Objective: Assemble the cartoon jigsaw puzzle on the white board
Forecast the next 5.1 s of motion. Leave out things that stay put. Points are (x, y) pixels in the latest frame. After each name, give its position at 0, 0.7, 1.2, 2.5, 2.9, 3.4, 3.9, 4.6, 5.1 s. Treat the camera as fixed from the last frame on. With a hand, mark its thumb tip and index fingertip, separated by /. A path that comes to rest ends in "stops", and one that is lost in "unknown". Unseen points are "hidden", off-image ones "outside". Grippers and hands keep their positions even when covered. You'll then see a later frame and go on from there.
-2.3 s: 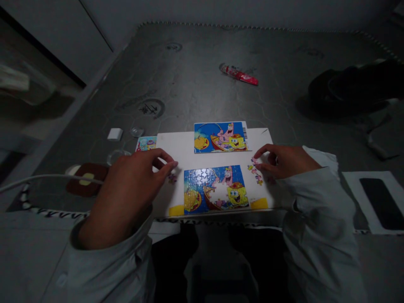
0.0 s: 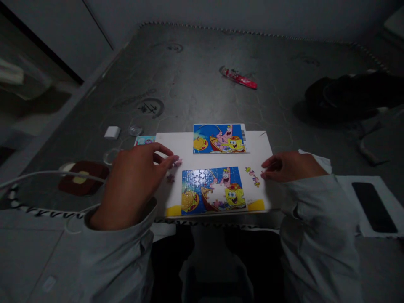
pink jigsaw piece: (263, 174) (262, 174) (228, 168) (228, 179) (226, 182) (223, 184) (223, 186) (226, 185) (227, 184)
left hand: (175, 157)/(172, 161) (183, 160)/(184, 161) (209, 172)/(206, 169) (219, 178)/(227, 178) (220, 179)/(223, 179) (218, 183)/(216, 185) (221, 185)/(216, 188) (218, 185)/(209, 186) (220, 182)/(208, 184)
right hand: (264, 175)/(264, 170) (264, 173)/(265, 174) (228, 171)/(234, 166) (234, 185)/(239, 185) (230, 185)/(230, 183) (227, 183)/(229, 185) (228, 183)/(228, 186) (233, 184)/(234, 183) (232, 184)/(233, 183)

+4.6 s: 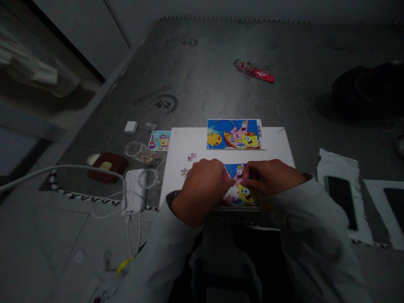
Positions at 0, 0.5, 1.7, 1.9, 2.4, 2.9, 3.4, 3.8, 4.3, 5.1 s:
yellow and pink jigsaw piece: (264, 167) (264, 167) (264, 167) (264, 167) (263, 167) (256, 166) (243, 157) stops
left hand: (230, 181)/(221, 182) (233, 178)/(220, 179) (213, 176)/(204, 175) (213, 178)/(204, 176) (214, 167)/(205, 170) (219, 166)/(210, 168) (242, 169)/(240, 151) (243, 167)/(236, 150) (238, 167)/(234, 153) (246, 161)/(230, 156)
right hand: (246, 181)/(246, 180) (245, 181)/(246, 180) (262, 170)/(268, 171) (276, 172)/(280, 169) (264, 171)/(270, 170) (255, 168)/(264, 171) (235, 163)/(241, 170) (245, 162)/(241, 155) (247, 159)/(240, 155) (247, 156)/(244, 159)

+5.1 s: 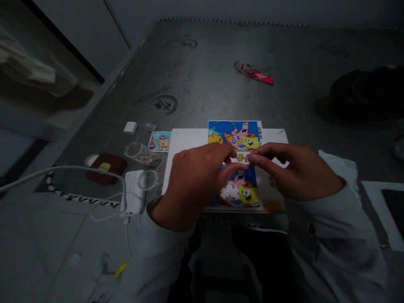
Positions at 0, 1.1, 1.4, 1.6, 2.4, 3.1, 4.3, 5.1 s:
yellow and pink jigsaw piece: (242, 157) (240, 164) (240, 167) (235, 178) (233, 182) (234, 182) (227, 181) (227, 181)
left hand: (248, 163)/(232, 158) (233, 164)/(239, 160) (235, 163)/(238, 161) (225, 175)/(231, 177) (227, 179)/(225, 174) (227, 180)/(220, 173) (220, 177)/(219, 173) (224, 173)/(223, 172)
right hand: (248, 158)/(245, 161) (244, 165)/(242, 170) (242, 168)/(240, 171) (241, 176)/(243, 177) (239, 183)/(242, 181) (240, 183)/(241, 181) (232, 177)/(236, 176) (231, 184)/(234, 178)

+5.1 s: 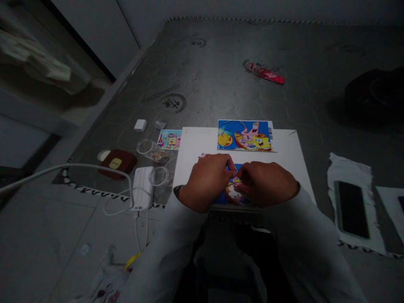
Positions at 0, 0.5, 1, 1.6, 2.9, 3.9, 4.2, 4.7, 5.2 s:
multicolored jigsaw piece: hidden hidden hidden hidden (281, 182) (242, 183) (242, 180) stops
left hand: (232, 173)/(231, 172) (232, 176)/(232, 173) (230, 180)/(233, 178) (230, 179)/(233, 177) (212, 168)/(213, 167) (213, 170)/(211, 168) (227, 179)/(221, 176) (231, 178)/(227, 175) (239, 175)/(244, 175)
right hand: (239, 184)/(242, 178) (240, 184)/(243, 180) (240, 188)/(242, 180) (241, 188)/(243, 186) (286, 183)/(286, 177) (246, 181)/(250, 187) (244, 179)/(251, 186) (246, 178)/(254, 187) (248, 178)/(250, 184)

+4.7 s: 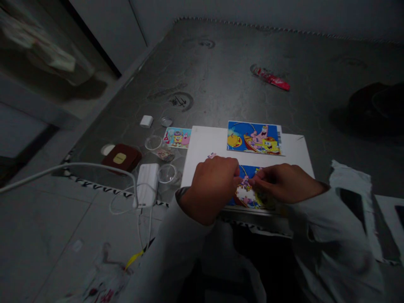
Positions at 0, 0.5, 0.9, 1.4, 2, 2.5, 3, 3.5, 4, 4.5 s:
multicolored jigsaw piece: (248, 182) (252, 180) (254, 184) (255, 184) (253, 189) (251, 191) (252, 191) (251, 191) (251, 185) (247, 188)
left hand: (239, 179)/(234, 176) (248, 176)/(252, 176) (247, 180)/(254, 183) (252, 185)/(249, 186) (248, 188)/(252, 188) (245, 187)/(248, 192) (246, 187)/(245, 188) (244, 181)/(250, 184) (251, 187)/(245, 192) (239, 193)/(238, 195)
right hand: (253, 180)/(260, 189) (256, 180)/(257, 186) (257, 190)/(257, 193) (258, 185)/(258, 187) (260, 189)/(260, 190) (256, 197)/(256, 197) (258, 197)/(257, 197) (256, 198)/(255, 197) (256, 179)/(254, 183) (255, 190)/(252, 191)

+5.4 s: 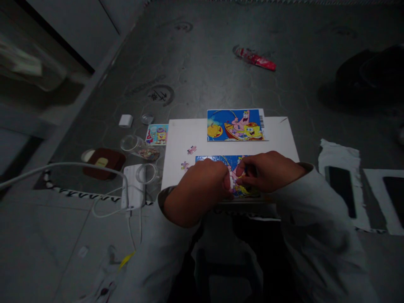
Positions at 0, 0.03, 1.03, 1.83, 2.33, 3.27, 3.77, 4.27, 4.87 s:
left hand: (228, 191)/(221, 185) (228, 191)/(221, 185) (227, 189)/(225, 181) (229, 180)/(229, 184) (230, 181)/(227, 188) (226, 183)/(223, 187) (233, 186)/(224, 183) (228, 181)/(226, 186) (227, 179)/(225, 185)
right hand: (239, 181)/(240, 176) (239, 181)/(240, 176) (248, 177)/(247, 174) (245, 180)/(246, 180) (243, 180)/(244, 179) (238, 176)/(237, 173) (239, 177)/(237, 175) unknown

